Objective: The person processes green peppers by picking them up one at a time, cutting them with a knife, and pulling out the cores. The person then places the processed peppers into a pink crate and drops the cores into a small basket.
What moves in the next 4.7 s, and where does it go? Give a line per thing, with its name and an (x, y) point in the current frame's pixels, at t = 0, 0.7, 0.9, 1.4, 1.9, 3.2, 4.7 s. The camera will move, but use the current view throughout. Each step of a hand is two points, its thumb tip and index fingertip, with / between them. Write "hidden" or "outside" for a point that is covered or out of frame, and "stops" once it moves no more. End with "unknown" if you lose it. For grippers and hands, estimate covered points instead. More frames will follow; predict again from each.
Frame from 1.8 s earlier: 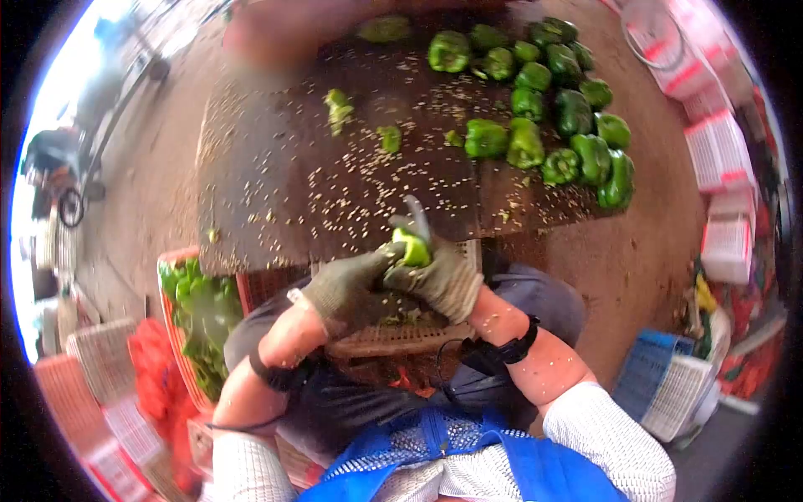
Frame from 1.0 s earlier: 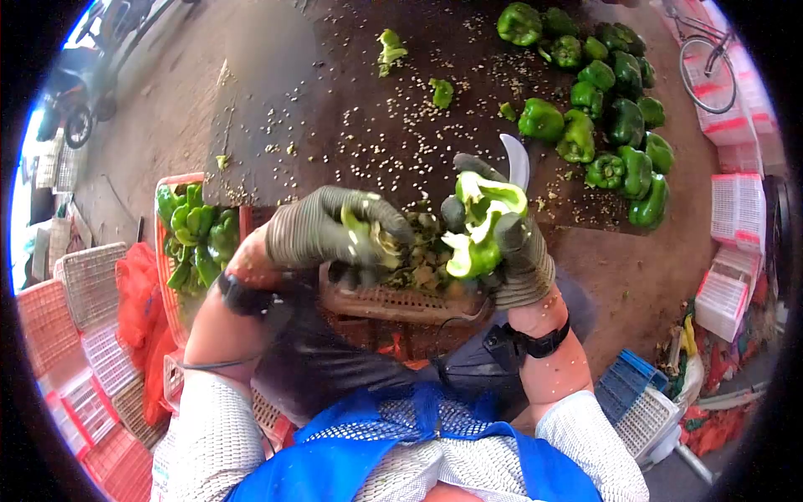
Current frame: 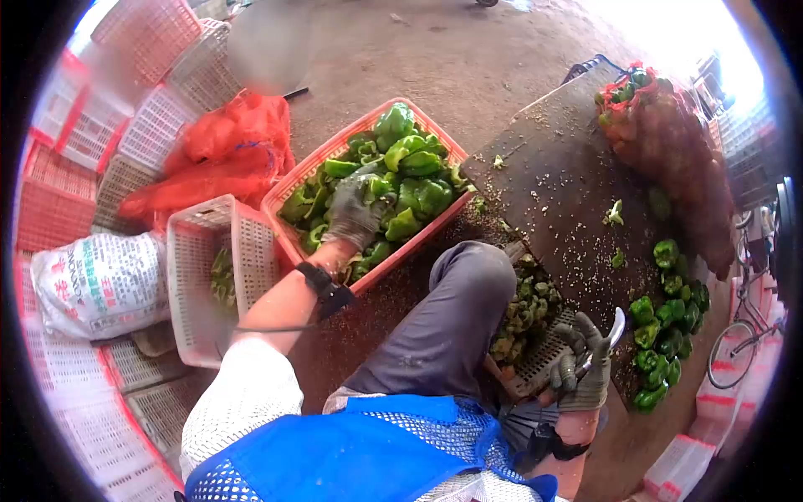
curved knife: (615, 330) (606, 336) (607, 314) (629, 272) (625, 276) (665, 392) (657, 360)
long light green pepper: (659, 202) (659, 202) (659, 202) (659, 202) (659, 202) hidden (628, 233)
left hand: (398, 197)/(392, 171) (422, 178)/(408, 134) (443, 163)/(435, 137) (446, 157)/(441, 128) (416, 128)/(412, 114) (687, 259)/(688, 257) (658, 235)/(647, 243)
right hand: (612, 335)/(582, 316) (593, 332)/(576, 321) (590, 308)/(574, 304) (611, 263)/(596, 263) (606, 273)/(595, 266) (663, 384)/(659, 375) (643, 357)/(641, 350)

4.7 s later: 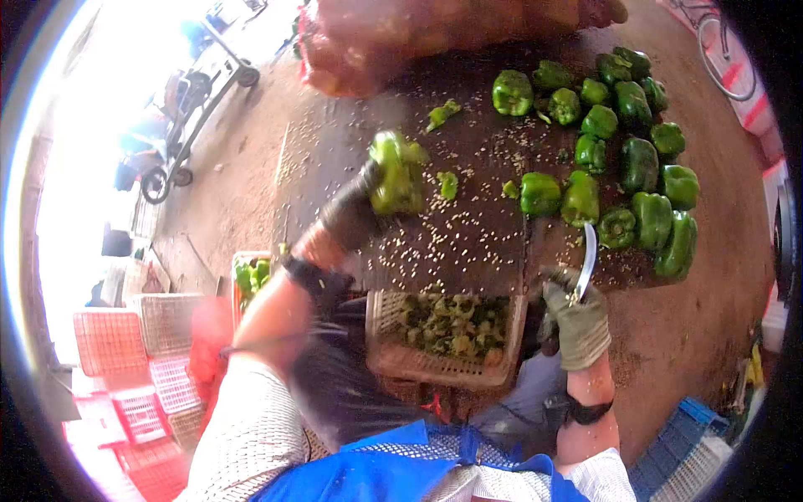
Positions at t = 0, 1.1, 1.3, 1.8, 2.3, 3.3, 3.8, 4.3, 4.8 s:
curved knife: (587, 260) (441, 372) (433, 374) (447, 361) (447, 358) (477, 355) (493, 290) (521, 297) (511, 309)
long light green pepper: (397, 173) (389, 397) (388, 395) (397, 391) (401, 384) hidden hidden hidden hidden
round green bell pepper: (600, 122) (600, 122) (600, 122) (600, 122) (600, 122) (600, 122) (600, 122) (570, 132) (534, 146)
left hand: (373, 164)/(409, 163) (358, 411)/(386, 378) (364, 405)/(391, 380) (379, 421)/(395, 363) (403, 413)/(401, 353) (342, 345)/(342, 317) (441, 225)/(432, 140) (621, 134)/(623, 116) (531, 135)/(544, 106)
right hand: (545, 287)/(541, 275) (407, 397)/(414, 368) (404, 395)/(407, 371) (420, 380)/(420, 365) (420, 378)/(420, 364) (443, 377)/(443, 360) (460, 314)/(461, 292) (501, 318)/(497, 304) (488, 337)/(483, 322)

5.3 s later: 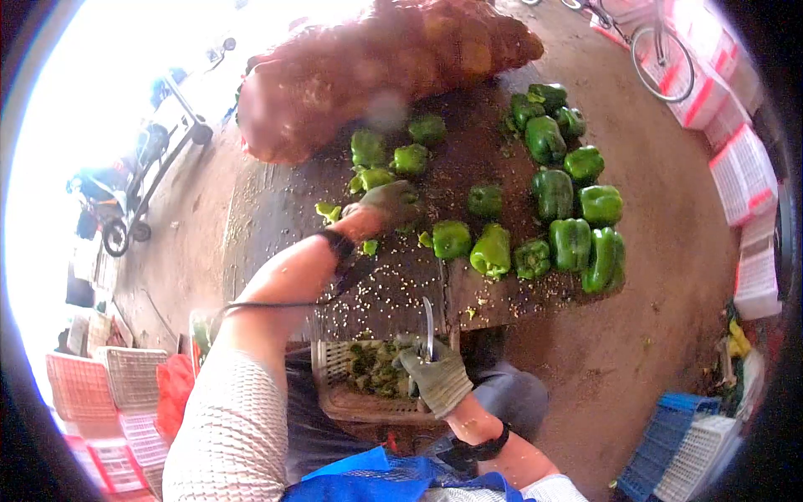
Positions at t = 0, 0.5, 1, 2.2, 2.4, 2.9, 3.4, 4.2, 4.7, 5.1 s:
curved knife: (429, 328) (397, 325) (291, 302) (344, 323) (336, 306) (339, 312) (330, 298) (399, 280) (372, 269) (333, 291)
round green bell pepper: (408, 216) (354, 344) (254, 321) (297, 284) (323, 321) (332, 328) (330, 322) (394, 293) (354, 283) (354, 278)
green pepper half: hidden hidden hidden hidden hidden hidden (354, 299) (278, 297) (269, 286) (298, 301)
left hand: (408, 218)/(416, 199) (327, 306)/(362, 310) (260, 344)/(244, 301) (260, 261)/(291, 272) (294, 286)/(323, 307) (310, 337)/(328, 306) (317, 291)/(357, 302) (253, 277)/(287, 265) (264, 283)/(282, 270) (277, 276)/(311, 278)
right hand: (400, 353)/(398, 344) (368, 344)/(368, 326) (280, 328)/(281, 315) (325, 355)/(327, 334) (308, 352)/(329, 303) (317, 347)/(331, 301) (320, 335)/(337, 298) (374, 304)/(389, 279) (347, 293)/(357, 273) (308, 323)/(321, 289)

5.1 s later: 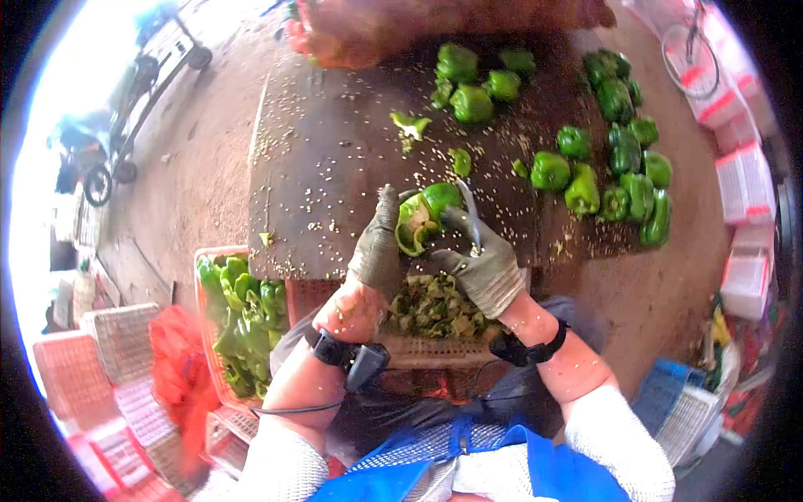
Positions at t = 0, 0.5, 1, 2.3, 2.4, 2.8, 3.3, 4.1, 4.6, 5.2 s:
curved knife: (470, 211) (475, 218) (465, 232) (461, 248) (454, 263) (461, 292) (429, 288) (482, 279) (545, 256) (548, 252)
round green bell pepper: (442, 200) (442, 200) (442, 200) (442, 200) (442, 200) (442, 200) (442, 200) (442, 200) (442, 205) (471, 280)
green pepper half: (415, 225) (464, 236) (459, 260) (191, 309) (168, 351) (246, 361) hidden hidden hidden hidden
left hand: (389, 190)/(433, 194) (448, 213)/(469, 208) (450, 209)/(471, 204) (142, 292)/(181, 274) (134, 339)/(158, 327) (237, 351)/(238, 349) (279, 332)/(257, 317) (261, 312)/(250, 294) (433, 236)/(467, 226) (500, 280)/(516, 258)
right hand: (435, 252)/(447, 209) (460, 261)/(471, 211) (460, 271)/(466, 220) (449, 299)/(445, 276) (448, 308)/(442, 286) (462, 330)/(454, 308) (434, 325)/(423, 308) (456, 307)/(450, 296) (523, 283)/(516, 270) (519, 286)/(521, 250)

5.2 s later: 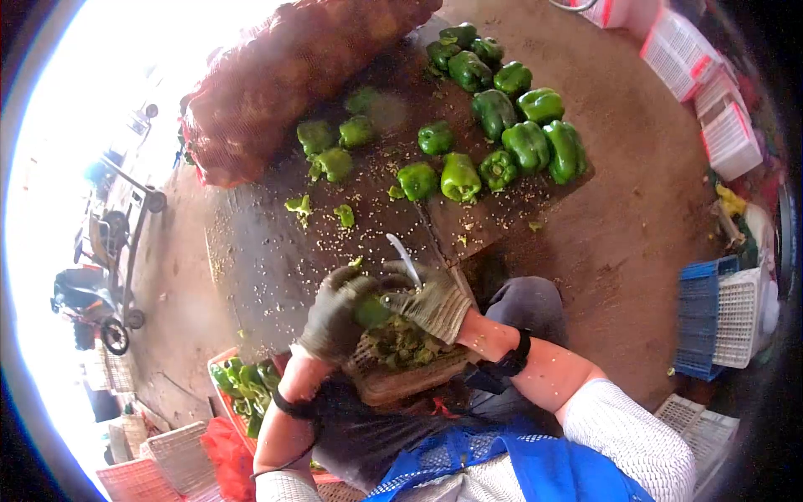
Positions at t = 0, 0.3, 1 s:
curved knife: (404, 260) (371, 262) (343, 260)
round green bell pepper: (371, 309) (361, 283) (335, 278)
left hand: (376, 302)/(381, 278) (328, 292)/(327, 269) (285, 295)/(309, 274)
right hand: (381, 301)/(380, 270) (356, 313)/(353, 275) (332, 315)/(327, 295)

